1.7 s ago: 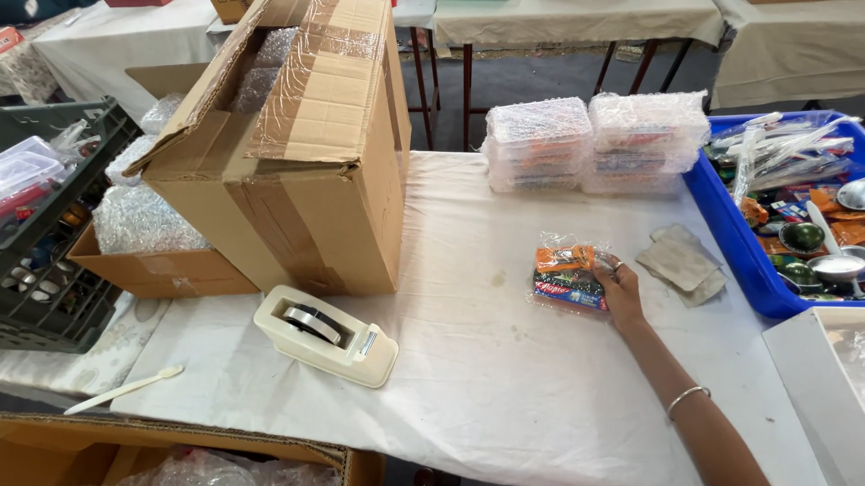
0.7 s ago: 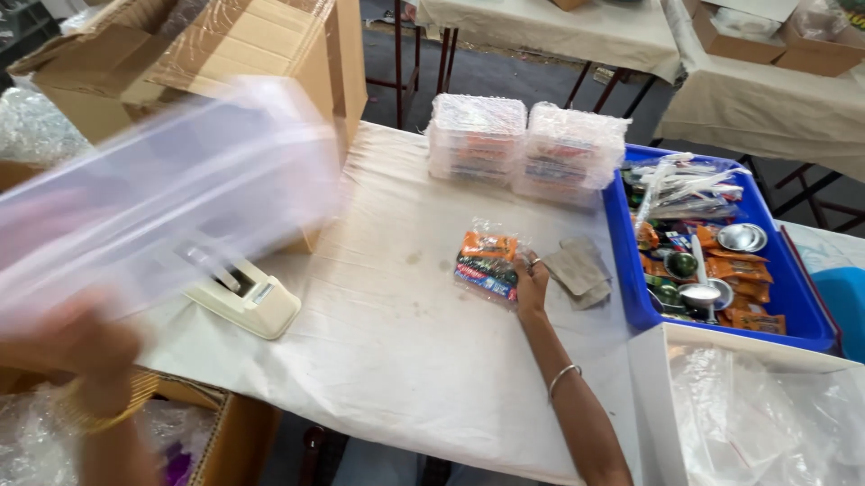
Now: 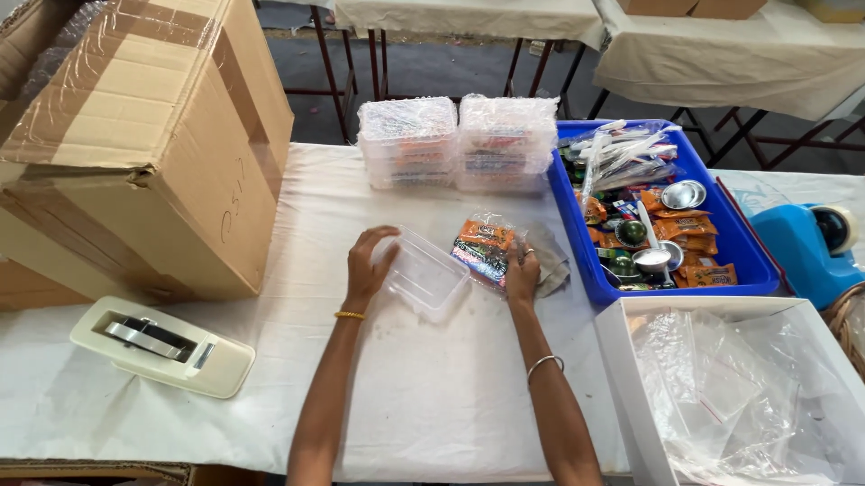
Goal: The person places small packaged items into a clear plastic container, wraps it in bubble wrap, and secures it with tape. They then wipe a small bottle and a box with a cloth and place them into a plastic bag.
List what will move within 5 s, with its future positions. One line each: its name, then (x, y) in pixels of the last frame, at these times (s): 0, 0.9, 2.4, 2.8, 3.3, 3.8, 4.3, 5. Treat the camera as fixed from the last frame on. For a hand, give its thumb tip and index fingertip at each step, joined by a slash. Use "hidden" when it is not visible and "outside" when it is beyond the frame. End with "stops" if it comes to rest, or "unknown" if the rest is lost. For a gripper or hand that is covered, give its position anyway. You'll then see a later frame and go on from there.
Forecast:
clear packet of toothpaste and sachets: (482, 251) (518, 242) (443, 265) (436, 268) (435, 278) stops
clear plastic container with hinged lid: (424, 274) (416, 267) (436, 260) (428, 265) stops
left hand: (401, 248)/(395, 231) (387, 226)/(366, 215) (384, 242)/(389, 235) (391, 243)/(389, 226) (424, 293)/(418, 257) (427, 305)/(422, 258) (427, 301)/(420, 258) (422, 294)/(418, 256)
right hand: (514, 242)/(515, 237) (543, 245)/(541, 239) (467, 240)/(463, 242) (458, 247)/(454, 257) (455, 259)/(459, 264) (453, 259)/(457, 263) (449, 281)/(444, 259) (460, 292)/(450, 258)

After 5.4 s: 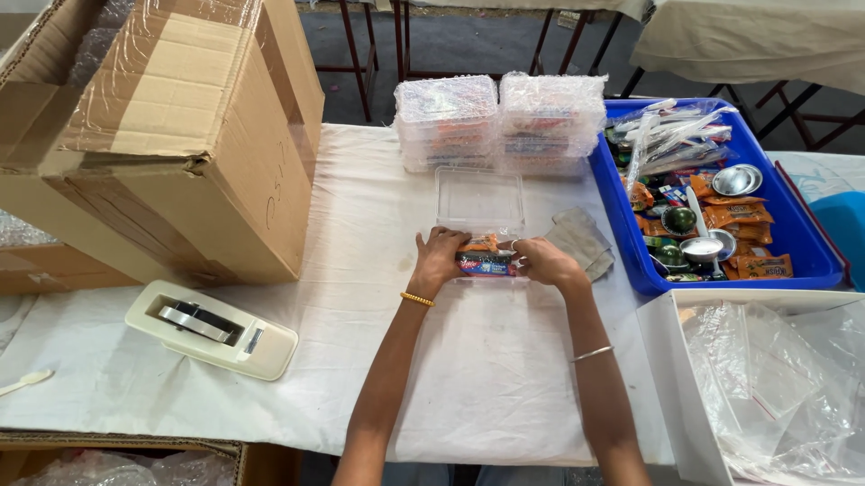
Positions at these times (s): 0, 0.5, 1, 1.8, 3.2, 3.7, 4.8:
clear packet of toothpaste and sachets: (487, 255) (482, 257) (479, 258) (480, 253) (482, 230) stops
left hand: (472, 275)/(468, 236) (468, 276)/(468, 236) (450, 277)/(458, 246) (454, 271)/(457, 240) (450, 251)/(444, 212) (455, 241)/(449, 207) (455, 229)/(454, 207)
right hand: (519, 273)/(503, 245) (511, 274)/(493, 238) (515, 276)/(501, 242) (519, 228)/(510, 204) (508, 251)/(520, 209) (505, 243)/(513, 207) (508, 234)/(519, 207)

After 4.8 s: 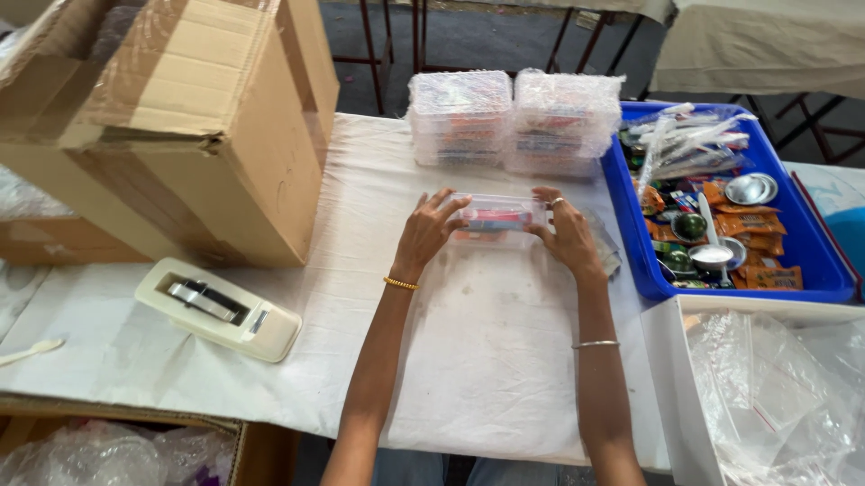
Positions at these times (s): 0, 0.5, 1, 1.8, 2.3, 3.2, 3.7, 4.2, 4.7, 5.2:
clear packet of toothpaste and sachets: (496, 220) (485, 244) (472, 246) (489, 248) stops
clear plastic container with hinged lid: (497, 220) (485, 242) (474, 245) (492, 250) stops
sheet of bubble wrap: hidden outside outside outside outside (169, 469) (425, 288) (514, 168) (491, 206) (467, 269)
left hand: (466, 218)/(467, 196) (453, 243)/(460, 233) (444, 313)/(440, 282) outside outside outside (310, 312)/(282, 292) (350, 86)/(323, 75) (380, 101)/(369, 129) (442, 185)/(433, 153)
right hand: (519, 225)/(532, 199) (522, 265)/(529, 228) (506, 259)/(508, 243) (519, 249)/(531, 238) (525, 239)/(535, 230) outside/(218, 482) (483, 249)/(497, 229) (649, 196)/(644, 182) (640, 194)/(636, 188) (599, 212)/(604, 205)

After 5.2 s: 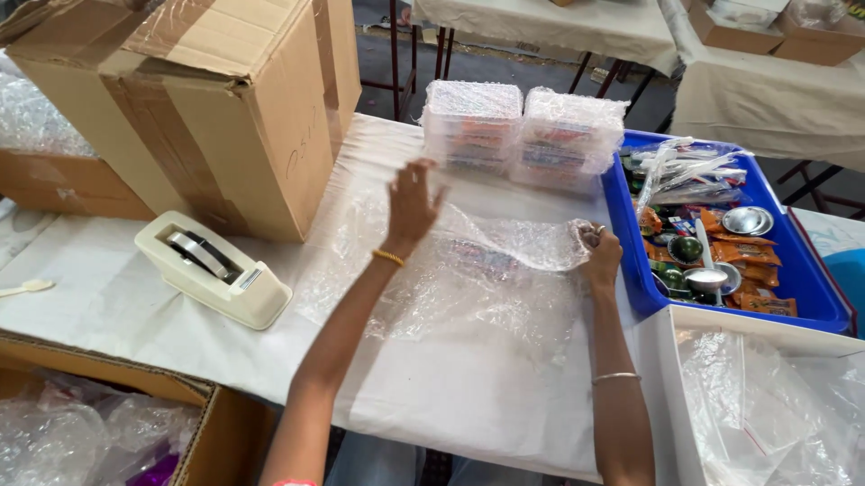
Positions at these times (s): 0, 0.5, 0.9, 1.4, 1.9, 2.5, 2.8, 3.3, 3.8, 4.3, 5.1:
clear packet of toothpaste and sachets: (484, 259) (490, 260) (495, 260) (619, 176) (599, 179) (480, 216) (464, 243) (476, 238) (478, 244) (473, 237) (463, 255)
clear plastic container with hinged lid: (484, 261) (484, 261) (495, 261) (624, 174) (605, 177) (480, 213) (465, 243) (479, 244) (481, 247) (477, 239) (464, 255)
sheet of bubble wrap: (453, 270) (452, 260) (422, 281) (431, 257) (445, 280) (441, 266) (441, 266) (453, 266) (463, 262) (470, 263) (473, 265)
left hand: (438, 190)/(432, 161) (478, 187)/(476, 184) (455, 192)/(453, 169) (498, 206)/(492, 176) (527, 260)/(504, 234) (442, 202)/(453, 202) (453, 231)/(423, 208) (463, 236)/(434, 202) (465, 242)/(448, 208) (464, 227)/(451, 199) (513, 259)/(515, 230)
right hand: (579, 231)/(584, 226) (595, 215)/(558, 214) (495, 295)/(506, 232) (591, 229)/(658, 196) (579, 242)/(656, 203) (483, 250)/(519, 222) (498, 257)/(535, 231) (564, 256)/(581, 256) (564, 223)/(574, 225) (561, 218)/(568, 216) (543, 252)/(561, 228)

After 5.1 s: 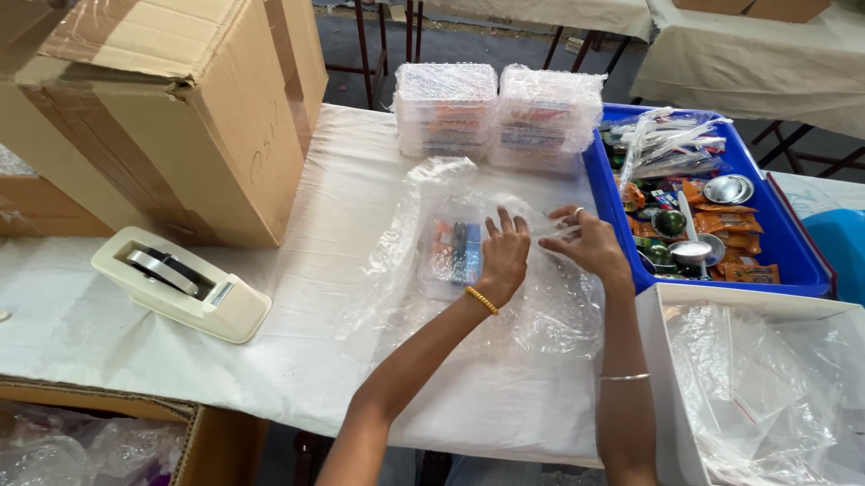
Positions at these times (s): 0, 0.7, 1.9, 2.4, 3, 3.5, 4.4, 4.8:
clear packet of toothpaste and sachets: (456, 252) (499, 258) hidden hidden hidden hidden hidden hidden
clear plastic container with hinged lid: (457, 252) (498, 260) (494, 248) (483, 263) (483, 250) (485, 248) (494, 238) (490, 241)
sheet of bubble wrap: (466, 263) (489, 277) (451, 275) (469, 279) (481, 281) (487, 280) (489, 268) (488, 267)
left hand: (508, 252)/(507, 222) (496, 308)/(479, 225) (404, 232)/(373, 216) (495, 233)/(491, 219) (514, 251)/(513, 217) (520, 264)/(512, 253) (530, 262)/(522, 217) (529, 277)/(534, 244)
right hand: (539, 244)/(556, 217) (525, 223)/(517, 215) (455, 280)/(482, 221) (453, 296)/(463, 244) (526, 189)/(531, 178) (451, 205)/(464, 195) (495, 206)/(538, 181) (511, 205)/(524, 205)

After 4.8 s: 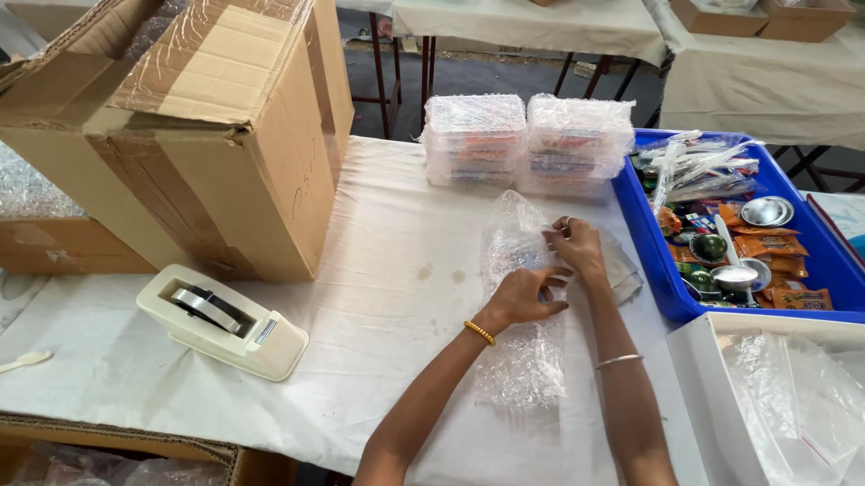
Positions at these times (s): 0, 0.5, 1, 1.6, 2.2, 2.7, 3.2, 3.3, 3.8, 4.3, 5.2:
clear plastic container with hinged lid: (520, 270) (520, 267) (519, 272) (516, 279) (492, 240) (495, 254) (493, 257) (495, 260) (494, 257) (472, 283) (486, 299)
sheet of bubble wrap: (522, 297) (521, 299) (519, 295) (520, 298) (506, 264) (509, 258) (507, 262) (509, 264) (508, 265) (490, 315) (501, 322)
left hand: (565, 307)/(568, 273) (570, 302)/(560, 288) (510, 266)/(474, 269) (498, 277)/(495, 250) (480, 259)/(457, 234) (486, 271)/(459, 230) (477, 265)/(465, 254) (476, 259)/(466, 256) (457, 245)/(452, 244) (462, 221)/(453, 219) (464, 220)/(458, 223)
right hand: (540, 234)/(551, 232) (545, 225)/(549, 238) (553, 223)/(556, 237) (548, 210)/(560, 217) (517, 266)/(529, 218) (515, 278)/(509, 238) (520, 280)/(513, 240) (520, 282)/(518, 240) (540, 261)/(542, 250) (519, 294)/(517, 286) (520, 296)/(528, 291)

